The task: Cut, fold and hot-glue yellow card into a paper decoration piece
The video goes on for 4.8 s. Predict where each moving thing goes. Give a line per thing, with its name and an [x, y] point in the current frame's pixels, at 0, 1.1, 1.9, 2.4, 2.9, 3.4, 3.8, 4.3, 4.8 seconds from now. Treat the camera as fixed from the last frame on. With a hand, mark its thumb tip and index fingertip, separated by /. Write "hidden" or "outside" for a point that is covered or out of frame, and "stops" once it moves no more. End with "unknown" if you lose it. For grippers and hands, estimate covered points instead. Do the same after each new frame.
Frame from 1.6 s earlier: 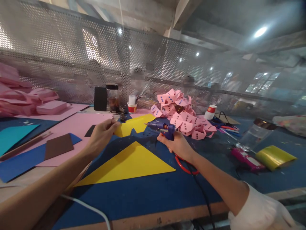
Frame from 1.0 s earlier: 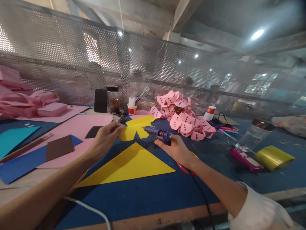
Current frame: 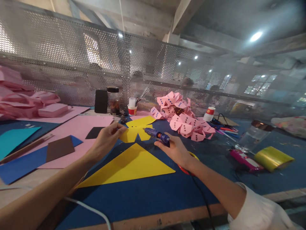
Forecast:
blue hot glue gun: [159, 135] [158, 137] [158, 137] [162, 129] [165, 131] [158, 135] stops
notched yellow card strip: [134, 134] [134, 134] [134, 133] [133, 131] [119, 116] [119, 118] [120, 118] stops
left hand: [128, 128]/[126, 132] [127, 128]/[125, 131] [127, 128]/[125, 131] [126, 127]/[123, 130] [111, 118]/[110, 123] [110, 122]/[109, 123] [112, 122]/[110, 124] stops

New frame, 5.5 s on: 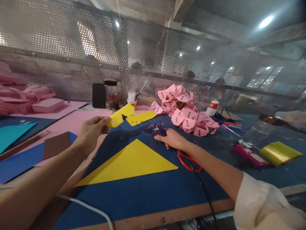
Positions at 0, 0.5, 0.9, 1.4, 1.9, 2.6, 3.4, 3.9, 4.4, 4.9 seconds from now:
blue hot glue gun: [158, 130] [166, 127] [165, 120] [163, 121] [163, 122] [163, 123] [163, 123] [163, 123] [161, 126] [161, 126]
notched yellow card strip: [121, 115] [123, 117] [129, 124] [136, 128] stops
left hand: [112, 118]/[110, 120] [115, 119]/[112, 121] [123, 123]/[119, 125] [129, 127]/[126, 130] stops
right hand: [154, 137]/[158, 138] [158, 133]/[162, 136] [161, 131]/[164, 134] [159, 132]/[161, 135] [159, 133]/[162, 135] [159, 133]/[162, 136] [160, 133]/[163, 137] [160, 133]/[163, 136] [159, 136]/[161, 138] [159, 135]/[161, 137]

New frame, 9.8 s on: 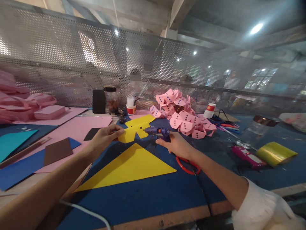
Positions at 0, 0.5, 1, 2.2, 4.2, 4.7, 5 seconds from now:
notched yellow card strip: [133, 132] [133, 132] [133, 132] [133, 132] hidden hidden [118, 131]
right hand: [156, 141]/[156, 138] [157, 141]/[156, 138] [157, 140]/[157, 138] [158, 139]/[158, 138] [161, 138]/[165, 142] stops

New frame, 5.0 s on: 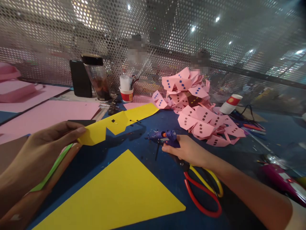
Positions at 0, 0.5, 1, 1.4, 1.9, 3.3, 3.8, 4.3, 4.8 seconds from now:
blue hot glue gun: [165, 137] [166, 139] [158, 150] [154, 153] stops
notched yellow card strip: [104, 128] [110, 131] [117, 139] [118, 140] [119, 140] [118, 140] [116, 138] stops
left hand: [84, 131]/[84, 133] [94, 133]/[93, 134] [101, 140]/[100, 140] [101, 140]/[101, 140] [103, 142]/[102, 140] [102, 141]/[101, 140] stops
right hand: [163, 147]/[169, 151] [163, 151]/[165, 151] [155, 164]/[160, 161] [154, 165]/[156, 159] [154, 164]/[156, 158] [154, 163]/[157, 159] [154, 165]/[158, 161] [153, 164]/[160, 163] [153, 164]/[161, 163]

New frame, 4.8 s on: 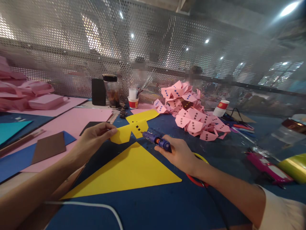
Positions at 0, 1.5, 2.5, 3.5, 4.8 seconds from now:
blue hot glue gun: [157, 141] [157, 140] [165, 130] [166, 133] [164, 131]
notched yellow card strip: [129, 131] [129, 131] [127, 127] [119, 123] [125, 126]
left hand: [119, 130]/[117, 132] [118, 130]/[116, 132] [117, 128]/[115, 130] [110, 124]/[108, 126] [116, 127]/[113, 128]
right hand: [156, 148]/[162, 148] [158, 147]/[165, 148] [160, 138]/[162, 142] [163, 139]/[167, 142] [160, 142]/[162, 145]

